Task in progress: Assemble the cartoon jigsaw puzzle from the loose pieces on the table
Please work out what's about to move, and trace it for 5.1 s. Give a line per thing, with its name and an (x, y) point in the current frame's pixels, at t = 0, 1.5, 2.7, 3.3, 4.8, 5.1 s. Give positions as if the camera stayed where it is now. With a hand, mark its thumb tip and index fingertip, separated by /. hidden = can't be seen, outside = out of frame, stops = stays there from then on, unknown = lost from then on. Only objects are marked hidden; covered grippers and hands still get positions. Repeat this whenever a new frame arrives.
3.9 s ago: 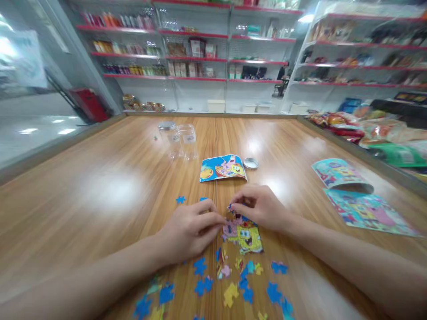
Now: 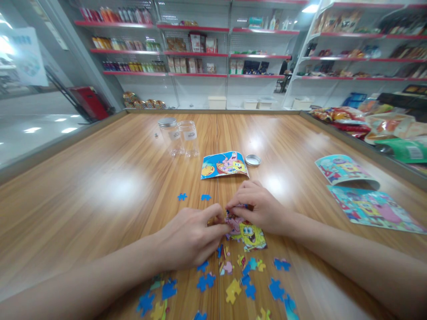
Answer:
left hand: (220, 235)/(232, 232) (220, 235)/(233, 231) (211, 216)/(223, 208) (215, 238)/(230, 229) (221, 234)/(231, 235) (208, 218)/(220, 216)
right hand: (231, 209)/(229, 210) (238, 199)/(231, 202) (254, 189)/(246, 193) (242, 198)/(241, 199) (244, 196)/(244, 198) (241, 195)/(242, 198)

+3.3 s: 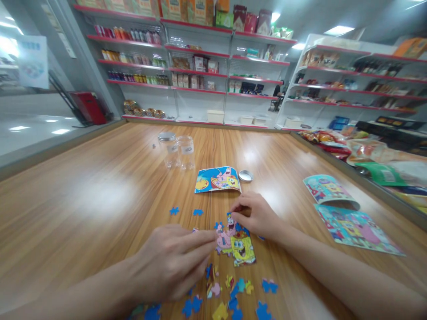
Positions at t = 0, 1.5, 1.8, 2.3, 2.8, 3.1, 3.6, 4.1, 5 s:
left hand: (205, 257)/(221, 247) (211, 252)/(221, 253) (200, 235)/(211, 234) (179, 191)/(183, 193) (191, 203)/(193, 203) (192, 217)/(189, 212) (191, 226)/(188, 226) (202, 250)/(211, 246) (207, 271)/(214, 267)

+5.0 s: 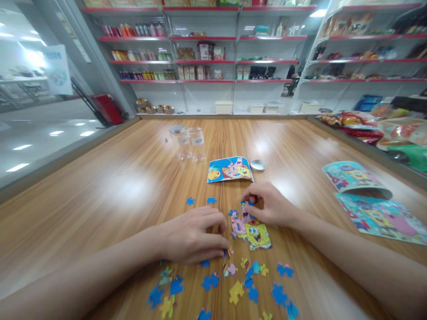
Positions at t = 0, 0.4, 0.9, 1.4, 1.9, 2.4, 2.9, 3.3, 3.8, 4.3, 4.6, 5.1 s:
blue puzzle piece with orange stripes: (228, 253) (228, 249) (225, 233) (224, 232) (225, 232) (224, 233) (219, 240) stops
pink and white puzzle piece: (230, 270) (230, 270) (230, 270) (230, 270) (230, 270) (230, 270) (230, 270) (230, 270) (231, 271) (229, 288) (232, 230) (233, 224)
left hand: (222, 253)/(229, 250) (223, 254)/(225, 246) (224, 239)/(219, 235) (221, 239)/(225, 228) (222, 237)/(224, 230) (220, 236)/(222, 232) (221, 270)/(230, 265) (223, 271)/(230, 269) (225, 279)/(232, 272) (229, 296)/(229, 290) (230, 229)/(226, 228) (224, 227)/(234, 226)
right hand: (247, 208)/(244, 203) (247, 207)/(244, 203) (247, 207)/(244, 203) (247, 206)/(244, 203) (242, 214)/(243, 205) (240, 219)/(236, 206) (242, 217)/(237, 206) (243, 214)/(236, 206) (250, 204)/(241, 206) (249, 204)/(241, 204) (241, 217)/(240, 217) (239, 207)/(241, 210)

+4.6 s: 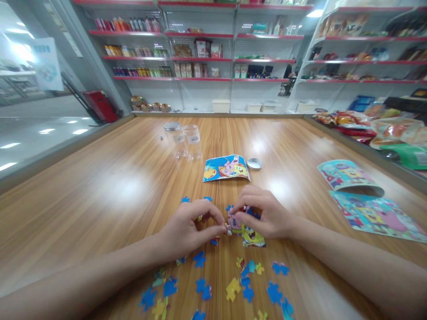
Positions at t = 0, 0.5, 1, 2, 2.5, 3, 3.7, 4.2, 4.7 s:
pink and white puzzle piece: (228, 229) (229, 223) (231, 223) (225, 221) (221, 217) (221, 213) (223, 221) (218, 217) (217, 221)
left hand: (226, 229)/(222, 227) (220, 226)/(230, 225) (221, 237)/(233, 231) (221, 227)/(221, 226) (215, 213)/(229, 212) (218, 212)/(222, 213) (220, 223)/(219, 224) (216, 217)/(214, 219) (215, 214)/(215, 218)
right hand: (237, 216)/(236, 216) (235, 206)/(237, 208) (237, 199)/(240, 202) (232, 223)/(227, 224) (239, 215)/(229, 210) stops

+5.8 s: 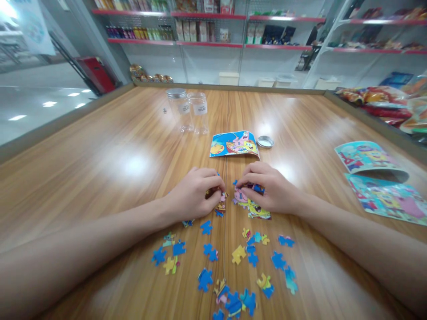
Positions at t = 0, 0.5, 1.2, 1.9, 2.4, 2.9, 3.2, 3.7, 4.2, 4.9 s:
yellow, pink and blue puzzle piece: (220, 287) (220, 287) (228, 263) (235, 242) (239, 239) (233, 207) (235, 200) (239, 200) stops
left hand: (221, 192)/(223, 195) (229, 249)/(225, 245) (222, 287)/(221, 273) (226, 237)/(235, 232) (230, 242)/(234, 242) (231, 210)/(235, 212) (230, 208)/(244, 196) (232, 214)/(245, 201) (231, 213)/(244, 203) (232, 213)/(241, 205)
right hand: (243, 189)/(238, 188) (251, 181)/(248, 182) (254, 178)/(250, 180) (254, 178)/(251, 180) (254, 180)/(251, 182) (241, 211)/(241, 211) (249, 179)/(247, 178) (250, 176)/(248, 176) (248, 180)/(247, 180) (246, 189)/(239, 189)

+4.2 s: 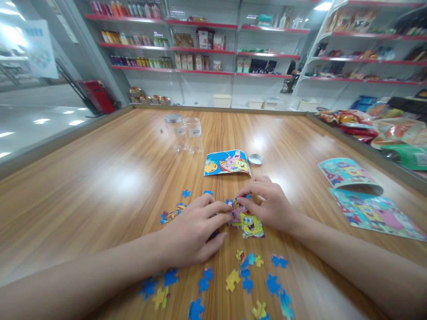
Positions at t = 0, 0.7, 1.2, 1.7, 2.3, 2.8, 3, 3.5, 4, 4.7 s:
yellow, pink and blue puzzle piece: (232, 220) (232, 217) (231, 219) (229, 224) (230, 223) (225, 213) (224, 212) (219, 207) stops
left hand: (225, 234)/(237, 222) (226, 233)/(235, 224) (223, 230)/(238, 222) (225, 226)/(230, 229) (226, 228)/(233, 225) (221, 215)/(226, 212) (221, 212)/(226, 211) (213, 201)/(218, 197) (188, 197)/(193, 198) (176, 208)/(179, 209)
right hand: (240, 198)/(240, 198) (239, 207)/(232, 208) (238, 208)/(240, 208) (237, 204)/(239, 208) (239, 202)/(241, 206) (239, 204)/(241, 208) (239, 205)/(241, 209) (240, 204)/(242, 209) (241, 201)/(245, 207) (242, 202)/(244, 206)

